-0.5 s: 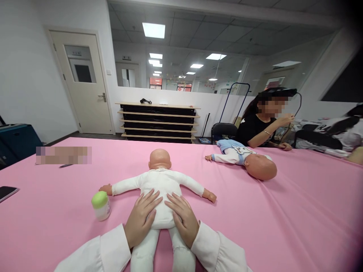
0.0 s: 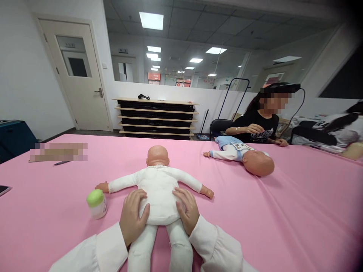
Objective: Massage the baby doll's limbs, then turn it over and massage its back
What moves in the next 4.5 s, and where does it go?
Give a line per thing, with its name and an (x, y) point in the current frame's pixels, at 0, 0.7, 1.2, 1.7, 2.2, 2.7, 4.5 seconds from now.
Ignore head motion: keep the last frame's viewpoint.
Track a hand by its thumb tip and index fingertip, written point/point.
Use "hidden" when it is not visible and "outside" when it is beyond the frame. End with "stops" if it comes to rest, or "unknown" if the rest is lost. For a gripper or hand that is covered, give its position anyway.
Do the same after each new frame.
left hand: (147, 204)/(149, 197) (156, 213)/(160, 198) (153, 209)/(157, 200) (153, 208)/(159, 198) (151, 260)/(164, 246) (153, 252)/(163, 242) (161, 185)/(164, 174)
right hand: (176, 202)/(171, 192) (164, 216)/(164, 195) (164, 222)/(165, 198) outside (170, 240)/(161, 235) (171, 241)/(162, 237) (160, 182)/(161, 173)

